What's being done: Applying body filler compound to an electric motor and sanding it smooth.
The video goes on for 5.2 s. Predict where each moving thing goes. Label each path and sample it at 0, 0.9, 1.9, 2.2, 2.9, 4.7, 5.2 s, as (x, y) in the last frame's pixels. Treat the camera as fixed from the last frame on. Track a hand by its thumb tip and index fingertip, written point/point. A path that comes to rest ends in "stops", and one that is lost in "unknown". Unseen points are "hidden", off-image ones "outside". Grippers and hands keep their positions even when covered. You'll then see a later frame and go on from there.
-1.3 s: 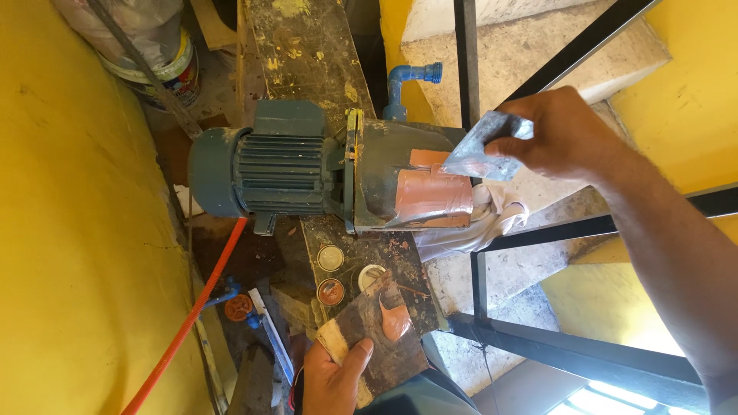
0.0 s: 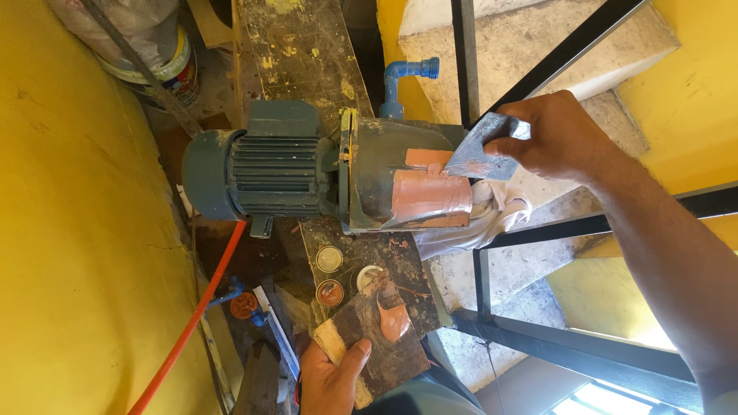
flat metal putty spreader: (482, 149) (466, 149) (455, 281) (459, 274) (439, 159) stops
wooden mixing board with pink filler: (371, 339) (371, 341) (411, 312) (412, 307) (398, 307) hidden hidden
left hand: (363, 346)/(357, 317) (363, 347)/(360, 320) (402, 313)/(397, 283) (404, 311)/(403, 285) (385, 308)/(375, 278) unknown
right hand: (489, 149)/(489, 126) (473, 151)/(475, 131) (473, 286)/(477, 276) (477, 267)/(476, 259) (451, 166)/(453, 150) (453, 173)/(448, 139) (447, 166)/(446, 140)

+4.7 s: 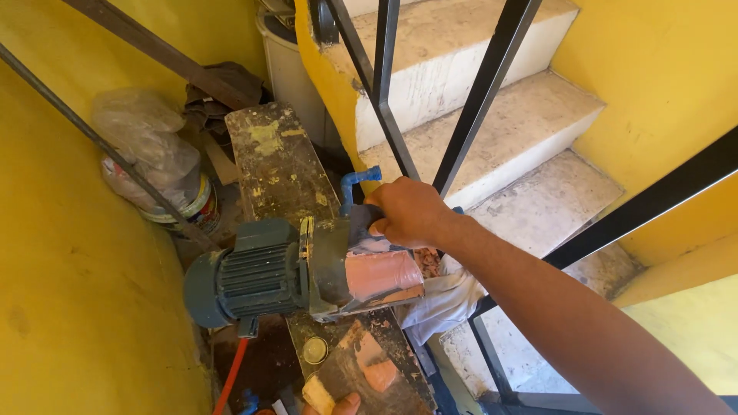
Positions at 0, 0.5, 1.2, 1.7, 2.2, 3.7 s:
flat metal putty spreader: (364, 225) (363, 225) (357, 231) (374, 281) (372, 310) (361, 216)
wooden mixing board with pink filler: hidden hidden (366, 378) (364, 366) (364, 349) (370, 371)
right hand: (375, 235)/(370, 210) (373, 231)/(371, 211) (367, 236)/(366, 215) (385, 283)/(387, 276) (384, 307)/(386, 299) (367, 220)/(371, 202)

